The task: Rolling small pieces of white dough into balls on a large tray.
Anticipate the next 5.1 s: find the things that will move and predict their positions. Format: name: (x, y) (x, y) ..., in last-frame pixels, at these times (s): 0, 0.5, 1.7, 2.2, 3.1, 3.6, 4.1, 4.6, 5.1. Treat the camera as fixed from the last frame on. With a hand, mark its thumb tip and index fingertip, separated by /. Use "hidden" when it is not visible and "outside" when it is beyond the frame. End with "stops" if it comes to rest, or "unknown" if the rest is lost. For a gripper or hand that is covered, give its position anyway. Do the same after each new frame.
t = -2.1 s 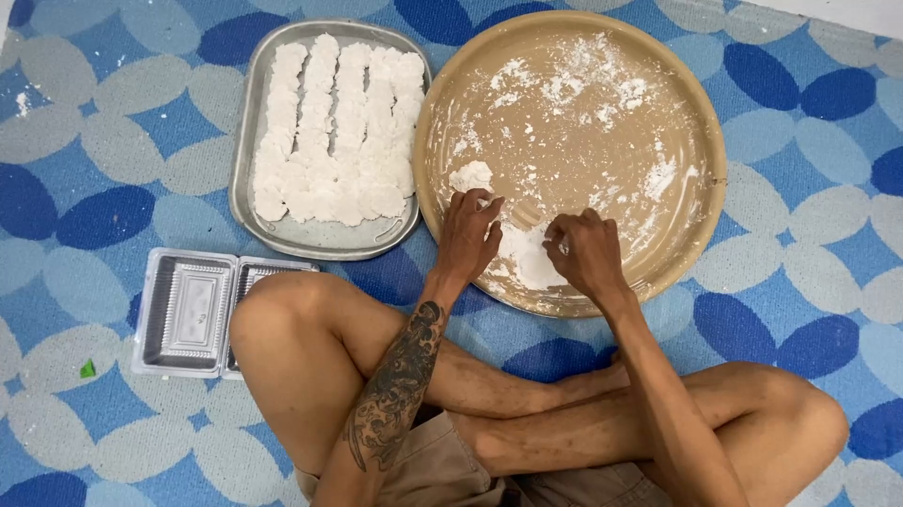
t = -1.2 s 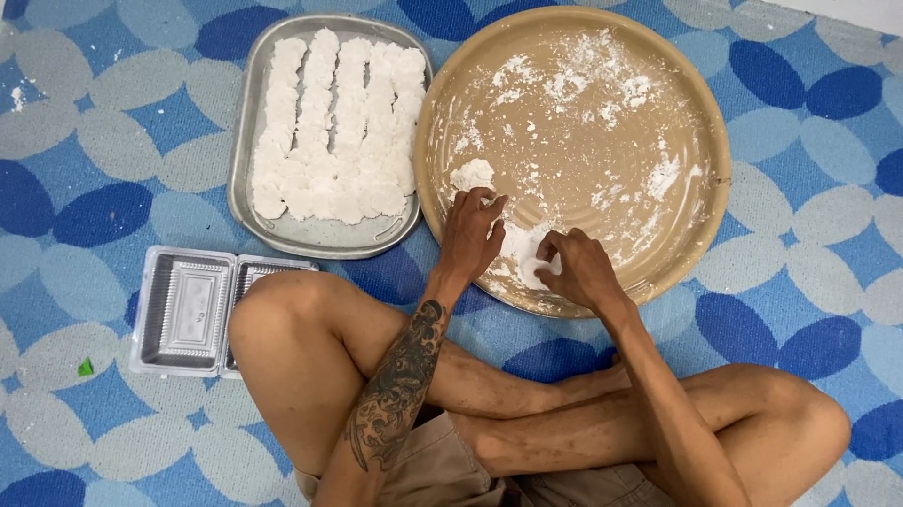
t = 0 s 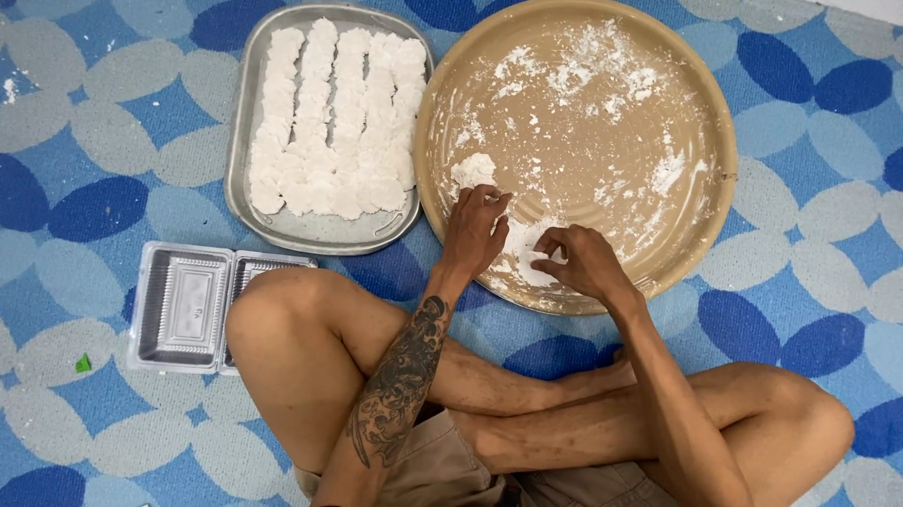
small flattened white dough piece: (543, 259) (539, 252) (541, 258) (539, 231) (541, 218) (541, 216) (540, 211) (547, 206) (540, 217)
left hand: (504, 221)/(512, 202) (503, 219)/(510, 199) (502, 221)/(510, 202) (526, 224)/(530, 221) (537, 225)/(530, 224) (532, 222)/(528, 210) (536, 218)/(522, 194) (543, 214)/(527, 187) (536, 219)/(530, 213)
right hand: (542, 268)/(545, 254) (543, 266)/(543, 254) (529, 269)/(540, 248) (542, 240)/(560, 223) (545, 227)/(548, 229) (541, 233)/(545, 238) (541, 228)/(544, 232) (541, 222)/(543, 225) (539, 228)/(543, 235)

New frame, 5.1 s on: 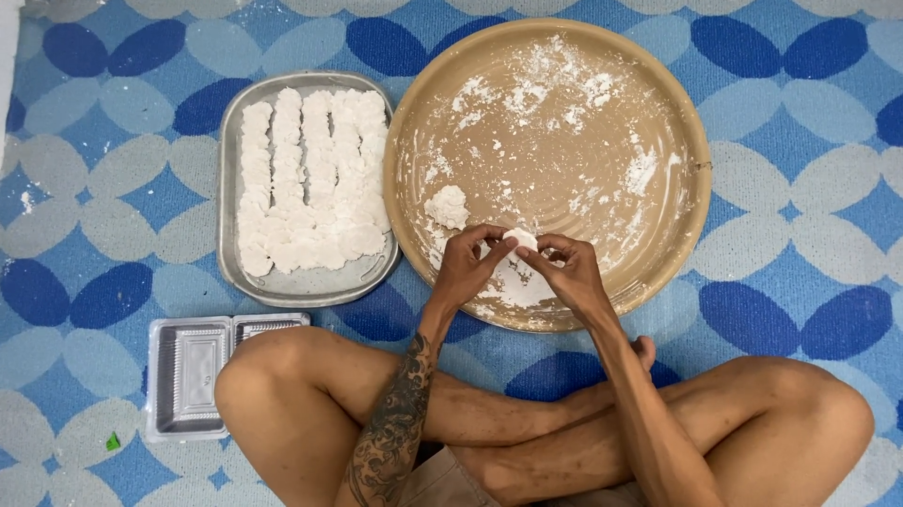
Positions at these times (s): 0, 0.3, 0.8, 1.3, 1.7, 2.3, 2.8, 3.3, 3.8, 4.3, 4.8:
right hand: (518, 253)/(525, 259) (519, 255)/(524, 254) (526, 258)/(528, 251) (522, 257)/(528, 253) (523, 255)/(530, 254) (522, 252)/(526, 255) (518, 258)/(525, 253) (528, 246)/(533, 241) (515, 252)/(521, 243) (518, 247)/(524, 247) (529, 239)/(534, 242)

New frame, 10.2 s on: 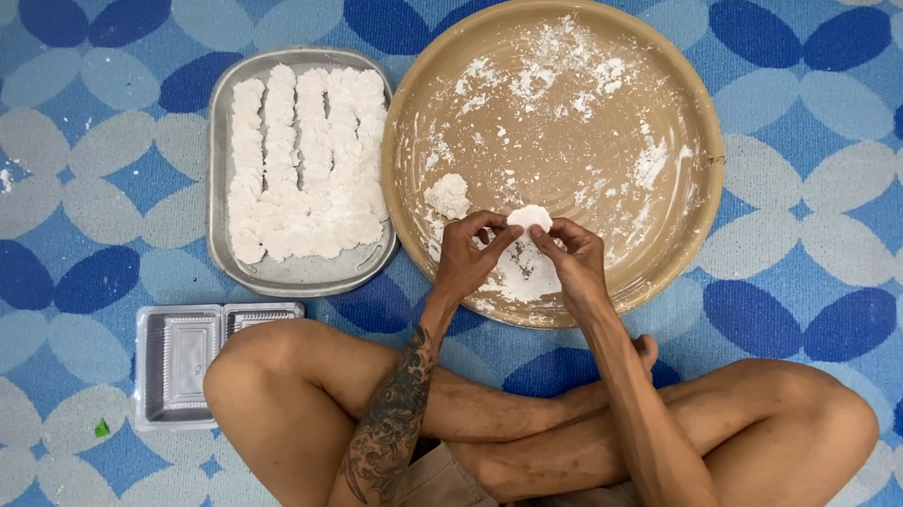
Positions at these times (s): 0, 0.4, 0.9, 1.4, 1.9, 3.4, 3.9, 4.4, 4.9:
small flattened white dough piece: (529, 218) (528, 220) (527, 225) (526, 219) (525, 225) (266, 260) (251, 252) stops
rough white dough lump: (447, 196) (447, 196) (447, 196) (447, 196) (447, 196) (447, 196) (445, 178) (450, 192) (461, 204)
left hand: (518, 232)/(513, 231) (518, 232)/(513, 231) (517, 228)/(514, 228) (521, 231)/(515, 229) (519, 233)/(514, 228) (258, 260)/(248, 254) (390, 177)/(383, 174) (417, 216)/(393, 224) (413, 220)/(398, 229)
right hand: (531, 229)/(535, 228) (532, 229)/(535, 227) (527, 232)/(532, 231) (527, 233)/(532, 229) (528, 235)/(533, 234) (292, 255)/(294, 243) (450, 187)/(453, 162) (445, 200)/(460, 177) (472, 201)/(479, 183)

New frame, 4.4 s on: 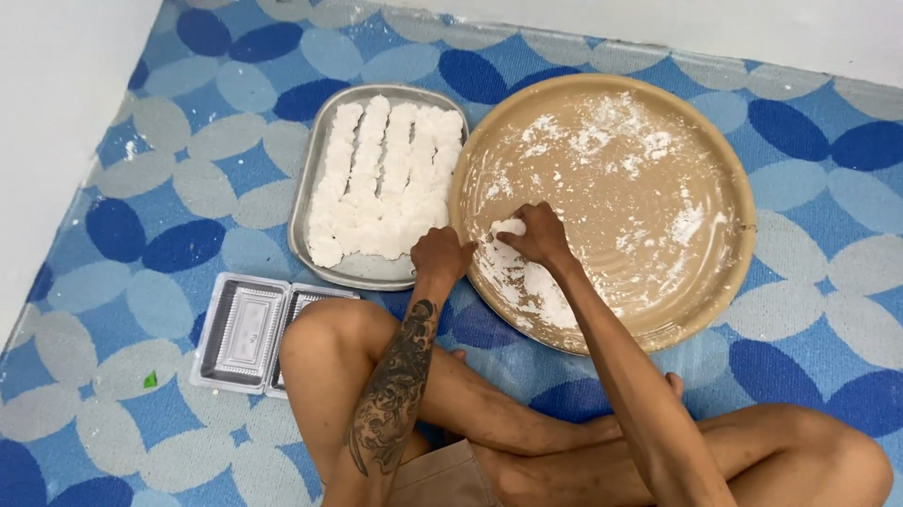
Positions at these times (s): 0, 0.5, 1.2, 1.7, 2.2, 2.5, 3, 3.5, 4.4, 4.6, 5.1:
rough white dough lump: (508, 230) (516, 243) (515, 246) (506, 246) (497, 239) (497, 238) (497, 241) (499, 244) (476, 226) stops
small white dough piece: hidden hidden hidden hidden hidden hidden hidden (525, 237) hidden hidden (549, 238)
left hand: (474, 246)/(449, 251) (469, 250)/(452, 257) (477, 258)/(465, 263) (495, 258)/(495, 225) (504, 248)/(501, 234) (503, 245)/(500, 238) (500, 245)/(496, 236) (510, 259)/(504, 236) (501, 249)/(497, 221) stops
right hand: (500, 238)/(515, 220) (523, 243)/(531, 229) (522, 241)/(527, 228) (516, 250)/(524, 241) (503, 248)/(508, 242) (507, 245)/(509, 240) (515, 243)/(517, 234) (512, 245)/(523, 235) (539, 259)/(536, 257) (546, 252)/(543, 259) (546, 250)/(552, 232)

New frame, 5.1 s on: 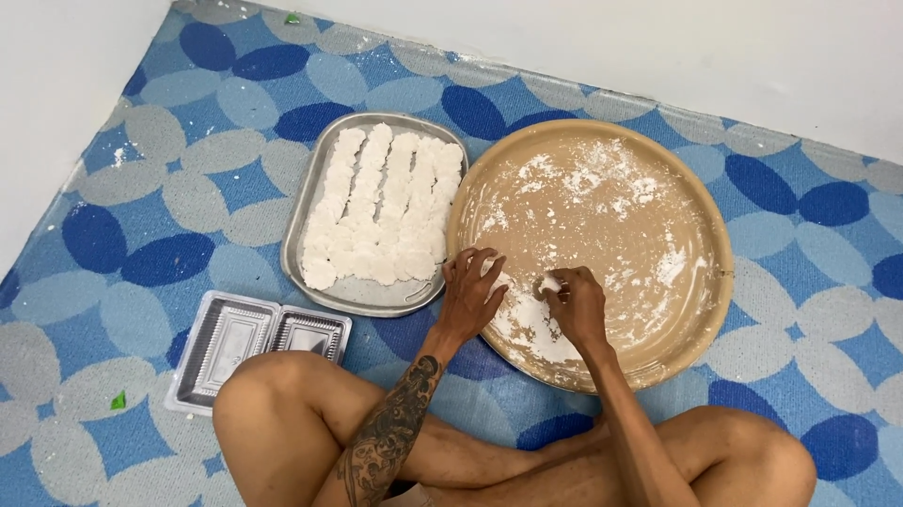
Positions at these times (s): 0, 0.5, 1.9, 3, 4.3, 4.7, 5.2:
right hand: (547, 294)/(553, 276) (539, 295)/(532, 295) (547, 296)/(544, 288) (548, 296)/(546, 295) (554, 291)/(566, 283) (554, 302)/(554, 297) (560, 300)/(548, 297)

